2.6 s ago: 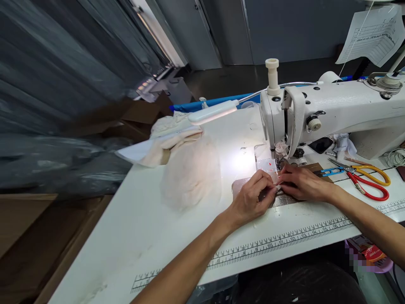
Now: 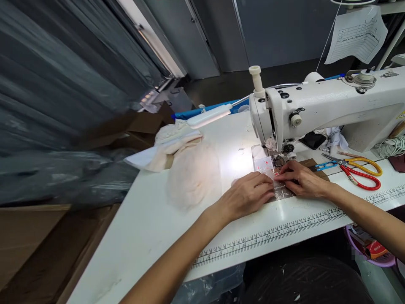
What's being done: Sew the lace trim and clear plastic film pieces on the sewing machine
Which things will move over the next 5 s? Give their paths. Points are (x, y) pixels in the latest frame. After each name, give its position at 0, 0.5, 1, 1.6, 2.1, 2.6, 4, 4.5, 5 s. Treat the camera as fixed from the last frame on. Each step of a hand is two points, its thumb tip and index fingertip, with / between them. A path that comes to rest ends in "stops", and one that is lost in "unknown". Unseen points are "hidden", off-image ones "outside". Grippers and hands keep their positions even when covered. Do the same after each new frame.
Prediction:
left hand: (274, 190)/(272, 189) (274, 191)/(274, 187) (274, 196)/(273, 191) (271, 185)/(270, 189) (274, 189)/(273, 193) (275, 189)/(276, 191) (274, 188)/(275, 191) (274, 188)/(274, 192) (270, 181)/(267, 177)
right hand: (286, 180)/(273, 180) (283, 180)/(271, 179) (283, 181)/(271, 179) (287, 189)/(273, 193) (285, 178)/(271, 178) (282, 179)/(271, 176) (285, 174)/(273, 171) (286, 186)/(273, 188) (287, 185)/(272, 187)

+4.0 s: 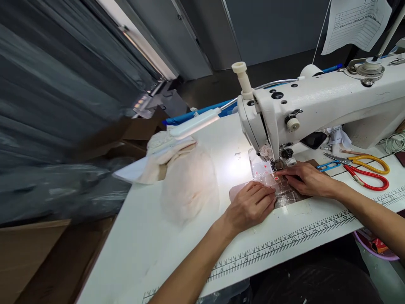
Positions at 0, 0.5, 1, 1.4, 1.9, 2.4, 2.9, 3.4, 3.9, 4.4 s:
sheer translucent lace fabric piece: (270, 178) (271, 182) (268, 181) (268, 182) (269, 181) (270, 173) (270, 175) (269, 173) (265, 169) (266, 171)
left hand: (275, 195)/(276, 199) (275, 195)/(275, 199) (270, 189)/(267, 183) (269, 188)/(267, 184) (271, 188)/(268, 177) (270, 179)/(271, 167) (270, 179)/(271, 168) (270, 180)/(272, 167) (268, 187)/(272, 186) (271, 196)/(276, 190)
right hand: (286, 178)/(273, 175) (288, 191)/(274, 194) (288, 190)/(273, 193) (288, 190)/(273, 193) (288, 190)/(273, 192) (286, 185)/(274, 184) stops

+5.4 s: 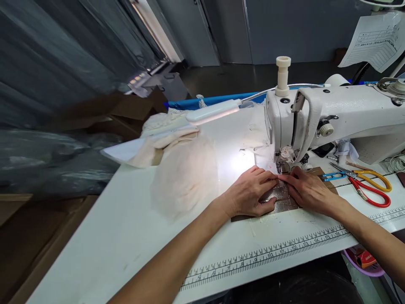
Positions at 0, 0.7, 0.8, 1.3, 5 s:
sheer translucent lace fabric piece: (270, 164) (268, 160) (267, 159) (267, 159) (284, 217)
left hand: (274, 197)/(280, 187) (275, 192)/(277, 178) (275, 191)/(276, 177) (276, 189)/(273, 173) (277, 219)/(276, 218)
right hand: (290, 185)/(277, 178) (288, 183)/(278, 175) (287, 182)/(279, 175) (294, 166)/(295, 177) (303, 253)/(292, 195)

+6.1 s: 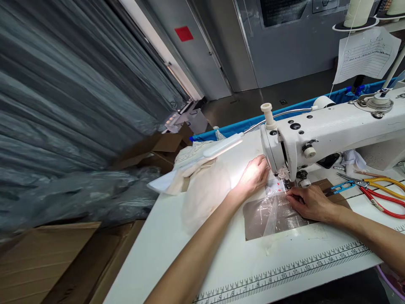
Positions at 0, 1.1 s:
left hand: (268, 167)/(270, 172) (277, 213)/(279, 192)

